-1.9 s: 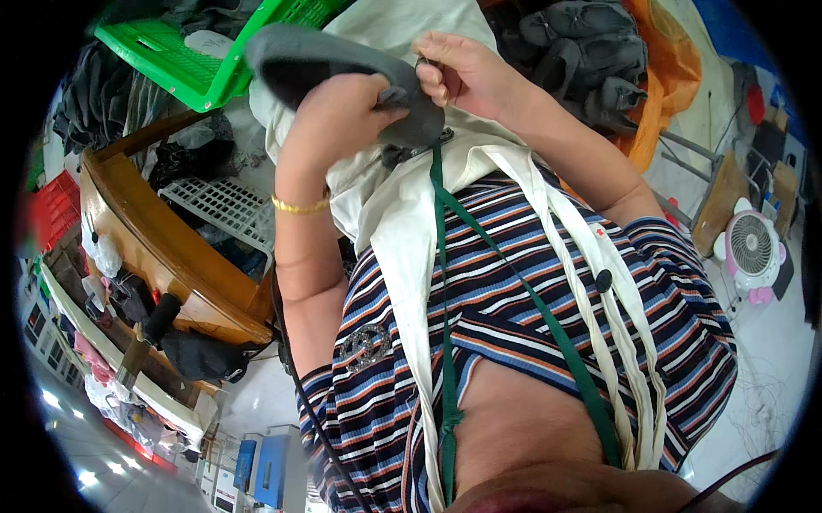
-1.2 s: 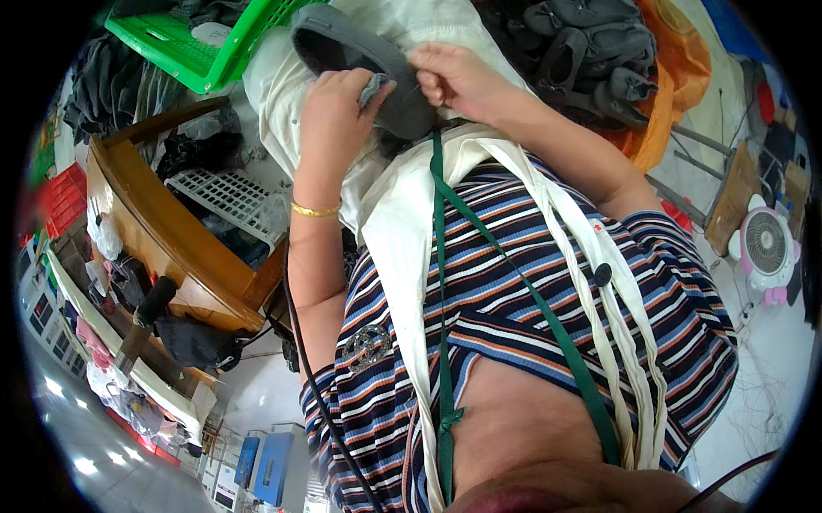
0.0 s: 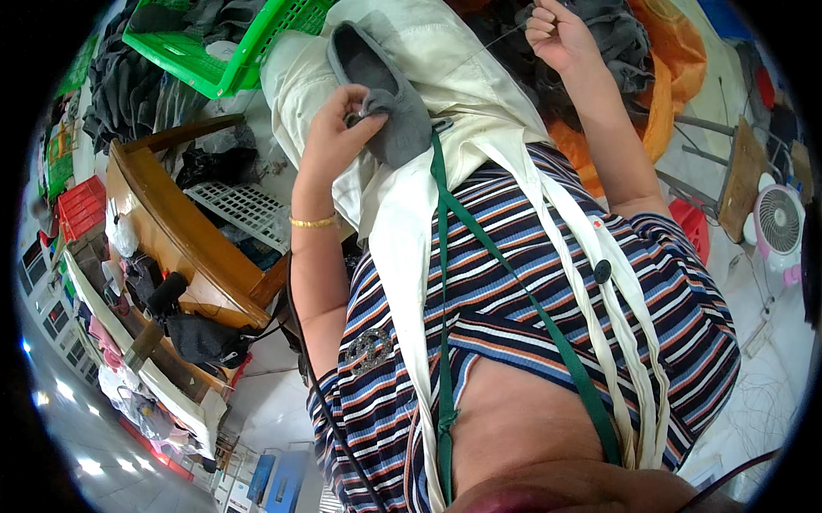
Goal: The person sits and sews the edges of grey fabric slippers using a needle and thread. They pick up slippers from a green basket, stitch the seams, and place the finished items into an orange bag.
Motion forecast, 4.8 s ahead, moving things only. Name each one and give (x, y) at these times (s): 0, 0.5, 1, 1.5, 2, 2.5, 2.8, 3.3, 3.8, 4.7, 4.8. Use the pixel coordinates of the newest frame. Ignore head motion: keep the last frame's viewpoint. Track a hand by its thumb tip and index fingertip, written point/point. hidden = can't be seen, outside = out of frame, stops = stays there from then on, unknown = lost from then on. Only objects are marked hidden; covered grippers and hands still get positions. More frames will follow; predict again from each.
sewing needle with thread: (524, 23) (475, 54) (412, 104) (397, 113) (399, 115) (400, 115) (406, 114) hidden hidden hidden hidden
left hand: (384, 111)/(379, 103) (385, 110)/(391, 112) (371, 109)/(388, 111) (373, 111)/(387, 114) (375, 113)/(389, 116) (375, 114)/(392, 118) (384, 117)/(392, 116) (402, 123)/(402, 119) (401, 120)/(398, 115) (408, 121)/(407, 119) (408, 122)/(407, 119)
right hand: outside/(549, 6) outside/(581, 9) (424, 106)/(418, 108) (415, 115)/(407, 112) (418, 117)/(411, 115) (421, 118)/(412, 114) (418, 121)/(416, 122) (415, 121)/(411, 125) (417, 121)/(407, 122) stops

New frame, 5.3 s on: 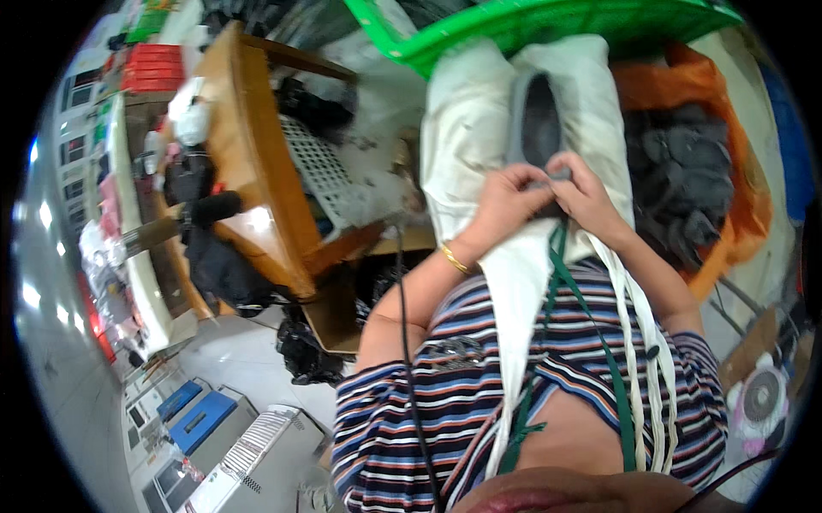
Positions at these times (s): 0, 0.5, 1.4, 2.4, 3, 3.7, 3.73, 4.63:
grey fabric slipper with bow: (538, 135) (541, 136) (532, 145) (530, 158) (527, 163) stops
sewing needle with thread: hidden hidden hidden (620, 196) (572, 196) (526, 196) stops
left hand: (551, 191)/(550, 186) (548, 191)/(543, 185) (532, 194)/(527, 185) (508, 217)/(523, 207) (493, 214)/(518, 203) (497, 215)/(519, 204) (497, 215)/(518, 204) (505, 215)/(517, 205)
right hand: (556, 185)/(552, 175) (565, 166)/(558, 159) (541, 184)/(546, 182) (644, 166)/(639, 179) (642, 163)/(632, 158) (544, 207)/(535, 198) (544, 207)/(535, 198) (533, 203)/(529, 197)

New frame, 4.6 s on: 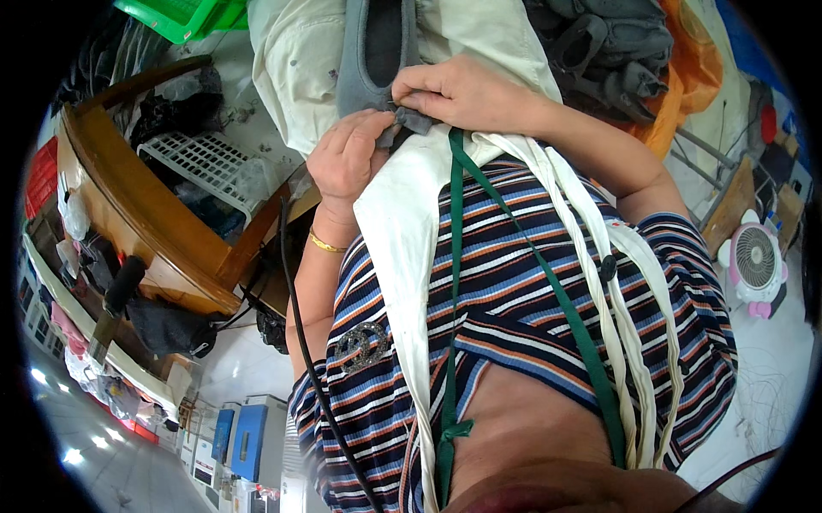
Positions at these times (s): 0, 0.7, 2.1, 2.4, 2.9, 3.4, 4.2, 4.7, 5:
grey fabric slipper with bow: (378, 64) (377, 65) (368, 82) (382, 65) (379, 59) (382, 62) (379, 64) (378, 60) (376, 50)
sewing needle with thread: (390, 103) (396, 105) (367, 62) (376, 72) (391, 88) (395, 107) (385, 106) (387, 103) (377, 104)
left hand: (382, 133)/(387, 116) (378, 137)/(390, 117) (372, 131)/(385, 116) (381, 122)/(382, 108) stops
right hand: (409, 105)/(403, 99) (410, 105)/(407, 97) (354, 58)/(351, 61) outside (405, 79)/(398, 79) (420, 108)/(417, 107) (408, 114)/(410, 106) (401, 109)/(408, 99) (383, 99)/(390, 91)

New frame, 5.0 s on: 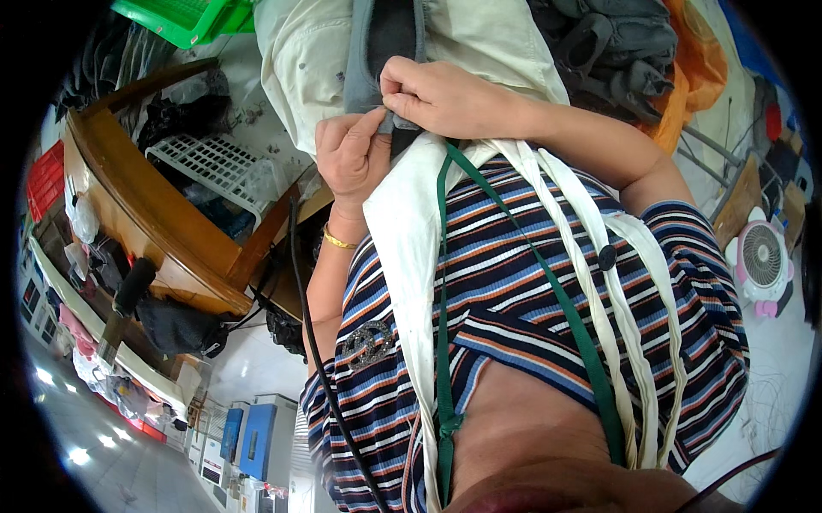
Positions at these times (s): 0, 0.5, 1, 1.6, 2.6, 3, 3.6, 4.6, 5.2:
grey fabric slipper with bow: (381, 54) (384, 41) (388, 65) (375, 49) (390, 65) (347, 37) (346, 66) (356, 94) (344, 84)
sewing needle with thread: (384, 106) (363, 101) (371, 94) (380, 86) (426, 39) outside outside (321, 45) outside
left hand: (384, 129)/(383, 111) (388, 130)/(394, 113) (381, 133)/(388, 112) (369, 129)/(387, 105) (396, 138)/(367, 134) (273, 120)/(264, 111) (275, 45)/(256, 50) (338, 93)/(319, 91) (297, 77)/(303, 82)
right hand: (390, 102)/(397, 94) (368, 105)/(372, 97) outside (411, 87)/(401, 79) (447, 33)/(436, 31) outside outside (346, 77)/(339, 59) outside

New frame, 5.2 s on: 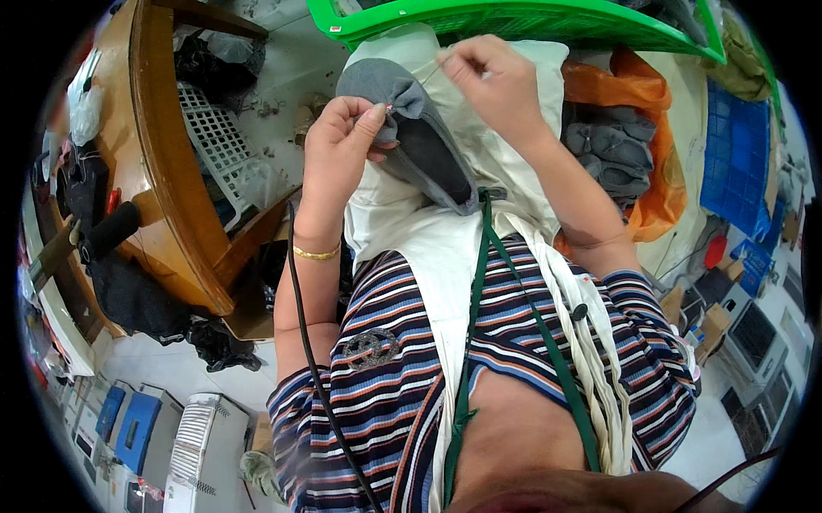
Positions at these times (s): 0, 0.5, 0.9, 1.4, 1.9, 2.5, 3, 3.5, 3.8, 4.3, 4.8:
grey fabric slipper with bow: (411, 135) (408, 133) (406, 130) (402, 123) (394, 135) (396, 134) (396, 136) (397, 136) (397, 134) (394, 133) (388, 140)
sewing needle with thread: (439, 59) (454, 116) (450, 117) (412, 162) (394, 116) (390, 113) (382, 109) (378, 108) (379, 107) (375, 106) hidden
left hand: (382, 110)/(378, 115) (370, 106)/(367, 110) (378, 113)/(362, 103) (395, 102)/(359, 105) (364, 111)/(360, 109) (364, 111)/(364, 110) (356, 109)/(359, 109) (356, 108)/(362, 106) (358, 108)/(362, 104) (353, 107)/(359, 102) (364, 106)/(364, 106)
right hand: (448, 63)/(453, 67) (493, 66)/(505, 99) (498, 77)/(489, 107) (426, 196)/(415, 185) (416, 126)/(410, 124) (407, 119)/(403, 113) (396, 114)/(393, 108) (395, 112)/(393, 106) (394, 112)/(390, 107) (393, 110)/(387, 104) (384, 97)/(390, 89)

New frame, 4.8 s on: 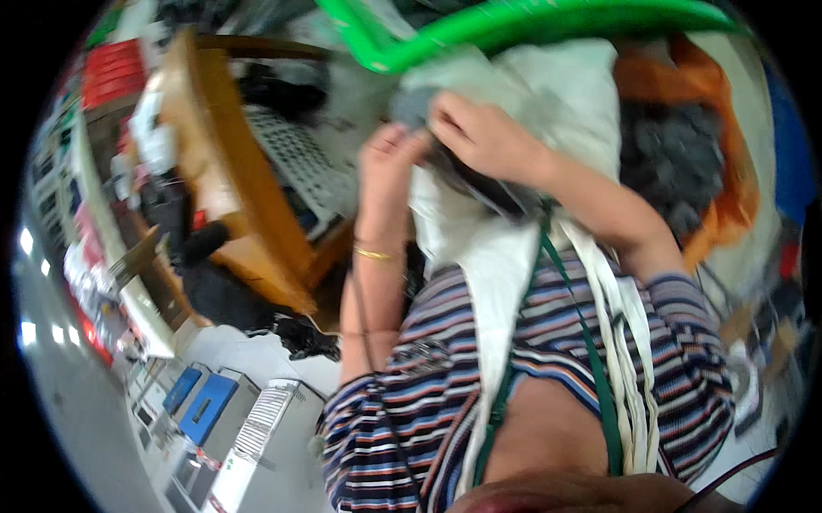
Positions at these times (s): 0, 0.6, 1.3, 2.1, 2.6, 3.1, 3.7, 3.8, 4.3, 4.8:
grey fabric slipper with bow: (452, 167) (457, 161) (458, 147) (457, 149) (462, 151) (465, 153) (466, 166) (473, 171) (514, 158) (503, 186)
sewing needle with thread: hidden hidden hidden (444, 105) (445, 107) (447, 75) hidden hidden hidden hidden
left hand: (425, 136)/(425, 136) (430, 133)/(431, 135) (418, 125)/(420, 129) (408, 128)/(395, 128) (441, 141)/(418, 108) (443, 128)/(414, 100) (438, 109)/(443, 92) (456, 108)/(456, 101) (521, 106)/(516, 101) (514, 136)/(513, 131)
right hand: (442, 127)/(447, 117) (430, 125)/(434, 124) (558, 39)/(545, 44) (450, 123)/(457, 108) (462, 121)/(471, 110) (443, 59)/(434, 82) (493, 74)/(498, 105) (499, 94)/(505, 122) (545, 124)/(545, 149) (558, 160)/(554, 172)

